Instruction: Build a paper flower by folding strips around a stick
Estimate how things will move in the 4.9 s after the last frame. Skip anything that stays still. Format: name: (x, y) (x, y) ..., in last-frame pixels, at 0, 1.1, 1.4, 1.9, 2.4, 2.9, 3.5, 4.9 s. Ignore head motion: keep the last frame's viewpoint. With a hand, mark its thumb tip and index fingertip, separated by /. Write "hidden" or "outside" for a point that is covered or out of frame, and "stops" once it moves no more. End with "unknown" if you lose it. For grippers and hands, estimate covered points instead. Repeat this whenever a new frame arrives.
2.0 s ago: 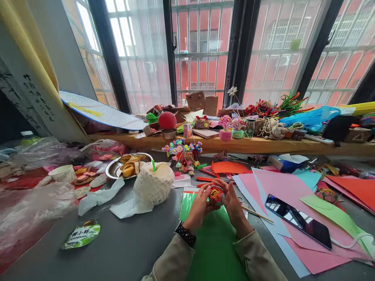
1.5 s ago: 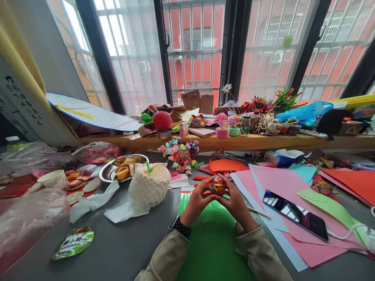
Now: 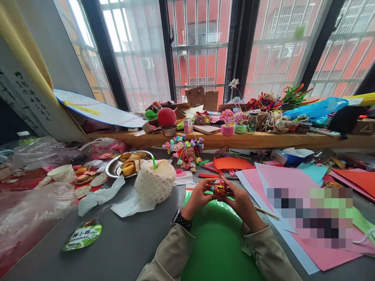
right hand: (219, 197)/(220, 176) (220, 196)/(222, 175) (221, 196)/(221, 179) (221, 199)/(220, 185) (220, 197)/(219, 181) (222, 196)/(220, 179) (221, 196)/(221, 180) (234, 179)/(218, 184)

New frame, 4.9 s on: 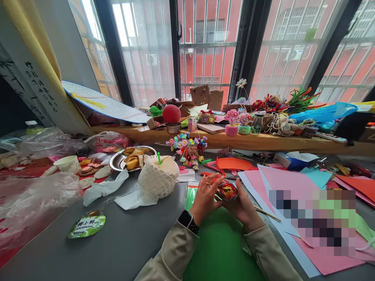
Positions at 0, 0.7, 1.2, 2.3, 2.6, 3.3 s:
multicolored folded paper ball: (228, 191) (246, 190) (246, 190) (221, 189) (212, 184) (225, 194)
left hand: (225, 202)/(224, 179) (228, 198)/(222, 178) (229, 197)/(225, 181) (211, 177)/(224, 183) (207, 175)/(215, 176) (202, 175)/(209, 174)
right hand: (236, 179)/(220, 183) (249, 180)/(247, 182) (248, 180)/(247, 179) (251, 180)/(231, 170) (247, 177)/(232, 173) (225, 196)/(224, 185)

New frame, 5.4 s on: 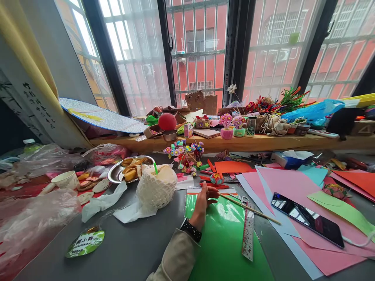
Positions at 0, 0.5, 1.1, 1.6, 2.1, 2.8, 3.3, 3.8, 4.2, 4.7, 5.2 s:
thin wooden stick: (249, 208) (249, 208) (249, 208) (244, 203) (248, 195) (251, 194) (251, 194) (260, 199) stops
clear patterned ruler: (248, 233) (248, 233) (248, 233) (248, 233) (248, 233) (248, 233) (248, 233) (248, 233) (248, 233) (248, 233) (252, 225)
small metal scissors: (240, 200) (240, 200) (240, 200) (240, 200) (240, 200) (240, 200) (240, 200) (240, 200) (240, 200) (239, 190) (237, 187)
left hand: (204, 181)/(219, 190) (217, 186)/(226, 202) (224, 197)/(227, 207) (227, 203)/(228, 209) (229, 205)/(229, 208) (229, 211)/(222, 195) (223, 211)/(217, 195) (210, 194)/(210, 192) (218, 193)/(216, 188) (211, 196)/(209, 189) (211, 193)/(204, 190)

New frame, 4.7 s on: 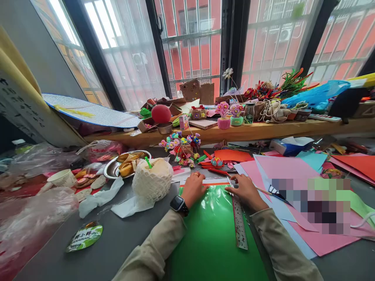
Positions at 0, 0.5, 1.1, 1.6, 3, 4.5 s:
plastic pack of colored paper with green top sheet: (215, 229) (213, 230) (212, 225) (213, 221) (216, 218) (214, 217)
clear patterned ruler: (239, 219) (246, 214) (251, 211) stops
left hand: (208, 188)/(206, 180) (208, 184)/(202, 182) (210, 184)/(205, 182) (198, 177)/(186, 164) (202, 184)/(200, 179) (203, 182)/(197, 176)
right hand: (227, 187)/(230, 180) (240, 184)/(234, 177) (222, 181)/(224, 180) (227, 174)/(226, 174) (225, 180)/(232, 179) (219, 181)/(223, 176)

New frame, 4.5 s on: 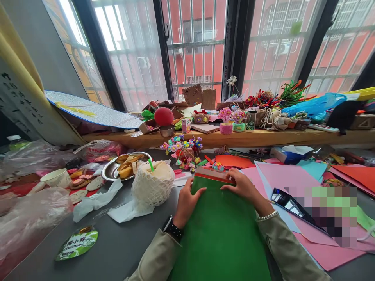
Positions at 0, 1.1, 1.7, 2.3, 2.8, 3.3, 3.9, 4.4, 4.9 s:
plastic pack of colored paper with green top sheet: (220, 225) (213, 226) (216, 236) (220, 238) stops
left hand: (206, 187)/(200, 181) (187, 184)/(185, 175) (207, 186)/(212, 189) (207, 191)/(210, 188) (208, 190)/(214, 195) (209, 191)/(216, 195) (209, 191)/(215, 194) stops
right hand: (221, 186)/(226, 181) (216, 184)/(217, 188) (215, 192)/(214, 198) (220, 191)/(219, 191) (220, 185)/(219, 189) (220, 185)/(218, 186) (221, 187)/(216, 185) (221, 189)/(214, 184) (222, 191)/(216, 190)

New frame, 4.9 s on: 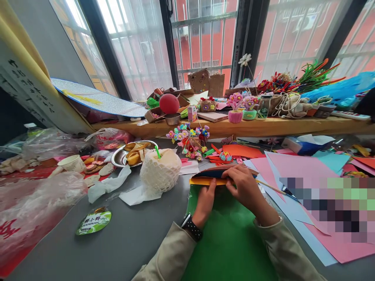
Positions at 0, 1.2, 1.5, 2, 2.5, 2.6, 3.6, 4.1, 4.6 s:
right hand: (229, 180)/(222, 178) (223, 177)/(219, 176) (223, 179)/(220, 179) (222, 180)/(217, 174) (222, 179)/(218, 171) (222, 179)/(218, 172) (220, 171)/(218, 171) (219, 172)/(218, 175) (219, 170)/(219, 175)

